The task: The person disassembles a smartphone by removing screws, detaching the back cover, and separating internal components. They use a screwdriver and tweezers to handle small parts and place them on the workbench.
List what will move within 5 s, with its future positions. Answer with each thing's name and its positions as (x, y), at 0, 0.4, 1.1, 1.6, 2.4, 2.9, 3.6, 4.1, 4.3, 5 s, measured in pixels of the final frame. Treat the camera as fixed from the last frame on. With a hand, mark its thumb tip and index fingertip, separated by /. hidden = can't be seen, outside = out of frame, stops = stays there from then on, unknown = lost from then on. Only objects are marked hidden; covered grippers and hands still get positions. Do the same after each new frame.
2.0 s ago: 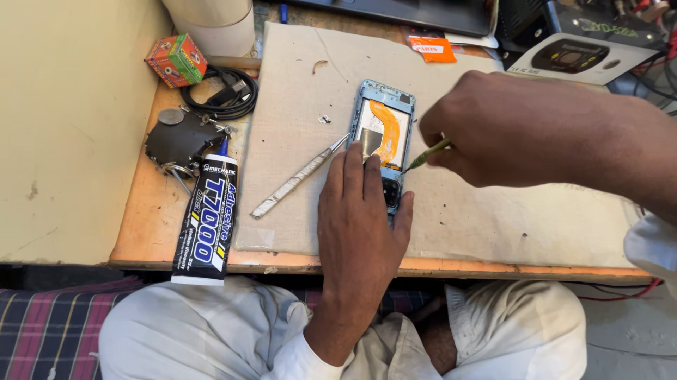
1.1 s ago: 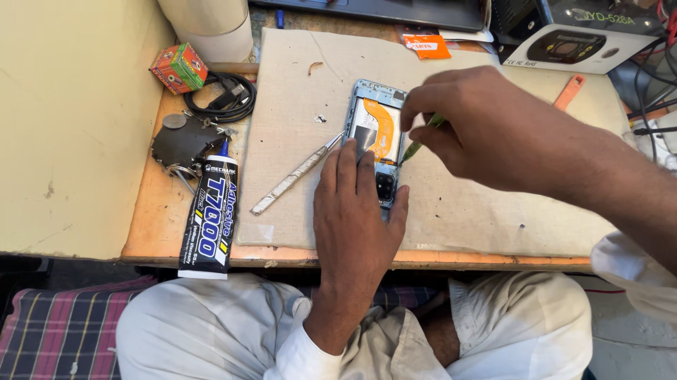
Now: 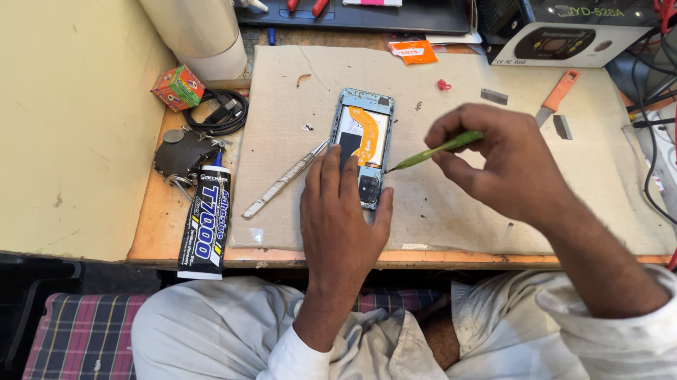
green screwdriver: (436, 151) (448, 174) (467, 178) stops
metal tweezers: (286, 179) (286, 179) (286, 179) (286, 179) (425, 181) (412, 178) (409, 178) (408, 177) (432, 163) (511, 139)
left hand: (387, 193)/(349, 158) (385, 186)/(349, 157) (391, 189)/(355, 161) (399, 202)/(358, 164) (429, 222)/(420, 184) (359, 194)/(347, 172) (357, 194)/(344, 174) (356, 194)/(344, 174) (356, 194)/(344, 174) (384, 193)/(346, 157)
right hand: (439, 160)/(437, 142) (456, 185)/(452, 169) (396, 176)/(388, 158) (398, 188)/(391, 172) (418, 190)/(404, 176) (416, 187)/(418, 177) (412, 187)/(410, 177) (410, 189)/(406, 174) (429, 170)/(426, 158) (502, 150)/(502, 129)

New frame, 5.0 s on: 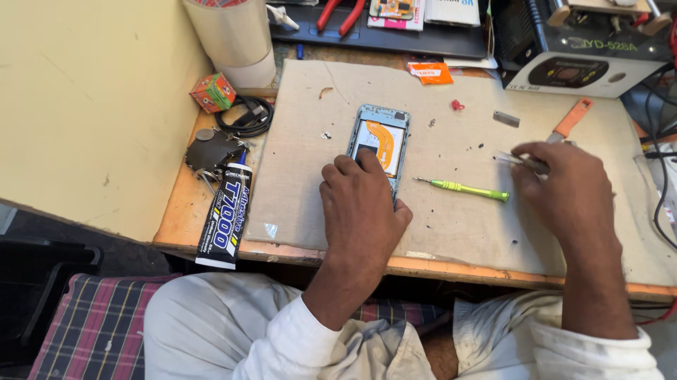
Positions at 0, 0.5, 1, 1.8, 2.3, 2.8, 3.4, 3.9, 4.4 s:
light blue smartphone with exposed internals: (379, 151) (378, 146) (377, 161) (376, 174) stops
metal tweezers: (524, 161) (547, 182) stops
left hand: (395, 204)/(361, 167) (396, 189)/(343, 147) (363, 150)/(379, 141) (357, 161)/(375, 152) (343, 158)/(372, 152) (336, 156)/(371, 151) (310, 155)/(374, 147) (317, 154)/(383, 145) (320, 157)/(388, 149)
right hand: (515, 171)/(516, 151) (402, 162)/(389, 156) (419, 180)/(399, 156) (431, 224)/(401, 169) (431, 221)/(404, 170) stops

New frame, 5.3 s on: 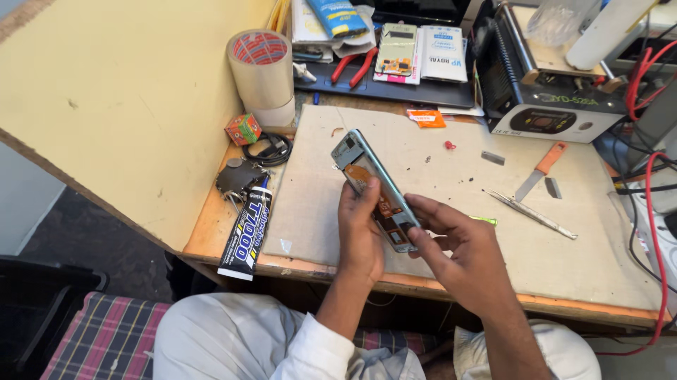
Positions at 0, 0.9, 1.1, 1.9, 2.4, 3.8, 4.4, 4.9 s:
light blue smartphone with exposed internals: (377, 190) (347, 191) (344, 191) (376, 212) (393, 207) (408, 255) stops
thin metal pry blade: (493, 157) hidden hidden (497, 148) (493, 207) (454, 207) (438, 206) (437, 209)
left hand: (371, 182)/(373, 170) (317, 162)/(340, 150) (305, 152)/(335, 139) (348, 177)/(379, 160) (361, 193)/(377, 157) (400, 217)/(404, 215) (406, 222)/(411, 214) (411, 229)/(413, 222)
right hand: (414, 235)/(411, 197) (478, 149)/(475, 149) (474, 151)/(477, 147) (482, 167)/(494, 167) (473, 200)/(474, 201) (448, 224)/(440, 200) (441, 215)/(441, 203) (441, 216)/(446, 211)

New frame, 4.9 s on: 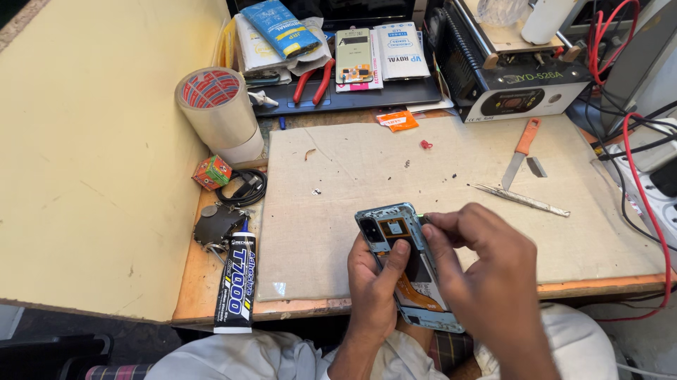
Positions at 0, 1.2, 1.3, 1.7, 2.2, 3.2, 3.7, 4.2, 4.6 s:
light blue smartphone with exposed internals: (409, 268) (406, 280) (408, 279) (404, 284) (377, 241) (327, 227) stops
thin metal pry blade: (424, 223) (415, 230) (417, 230) (416, 235) (462, 179) stops
left hand: (402, 242)/(404, 233) (394, 248)/(395, 231) (397, 249)/(396, 234) (391, 249)/(398, 233) (384, 212)/(381, 205) (340, 198)/(327, 194) stops
right hand: (430, 227)/(434, 221) (418, 238)/(419, 238) (429, 246)/(433, 242) (420, 227)/(417, 233) (461, 184)/(473, 178) (364, 178)/(355, 159) (374, 179)/(350, 164) (369, 175)/(357, 168) (366, 176)/(358, 169)

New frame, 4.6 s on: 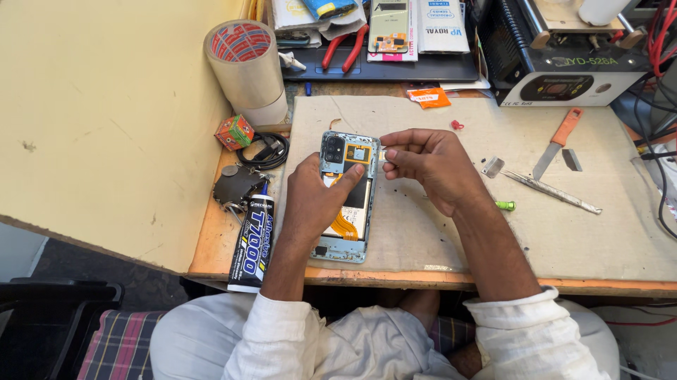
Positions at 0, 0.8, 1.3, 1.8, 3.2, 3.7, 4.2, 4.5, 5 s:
light blue smartphone with exposed internals: (346, 196) (323, 188) (310, 212) (337, 221) (377, 222) (395, 227) (403, 230) stops
thin metal pry blade: (493, 167) (493, 167) (493, 167) (493, 167) (497, 166) (466, 154) (408, 161) (407, 162) (415, 168)
left hand: (360, 170)/(349, 168) (319, 155)/(322, 149) (289, 177)/(301, 168) (318, 185)/(328, 180) (356, 180)/(373, 194) (379, 184)/(391, 200) (393, 193)/(404, 183) (390, 190)/(402, 184) (399, 198)/(401, 190)
right hand: (391, 152)/(383, 144) (395, 144)/(380, 120) (394, 351)/(403, 319) (454, 252)/(455, 251) (493, 178)/(503, 158) (476, 168)/(476, 153) (417, 176)/(422, 158) (414, 176)/(418, 162) (420, 184)/(429, 177)

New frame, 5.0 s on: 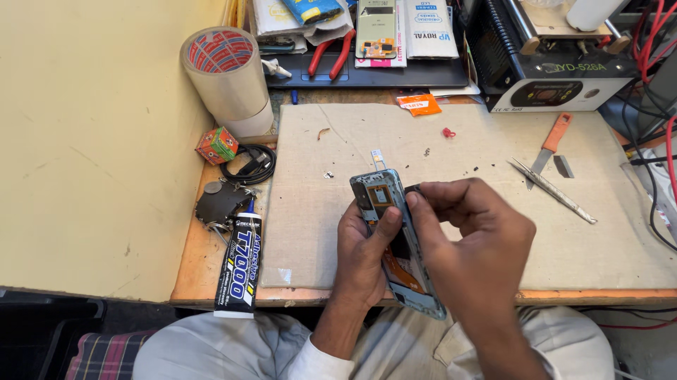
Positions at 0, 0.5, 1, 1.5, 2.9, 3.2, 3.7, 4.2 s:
light blue smartphone with exposed internals: (399, 244) (396, 250) (398, 249) (392, 254) (376, 253) (364, 253) (378, 257) (384, 260)
thin metal pry blade: (411, 191) (412, 200) (418, 197) (415, 213) (399, 262) (383, 264) (372, 213) (381, 213)
left hand: (392, 211)/(393, 200) (387, 213)/(394, 203) (395, 219)/(395, 206) (377, 218)/(392, 207) (351, 211)/(387, 205) (334, 200)/(387, 204) (349, 216)/(393, 207) (358, 219)/(394, 216)
right hand: (414, 197)/(423, 190) (413, 201)/(419, 192) (417, 209)/(426, 200) (410, 221)/(414, 208) (396, 263)/(396, 250) (381, 267)/(383, 252) (384, 213)/(388, 198) (392, 216)/(400, 203)

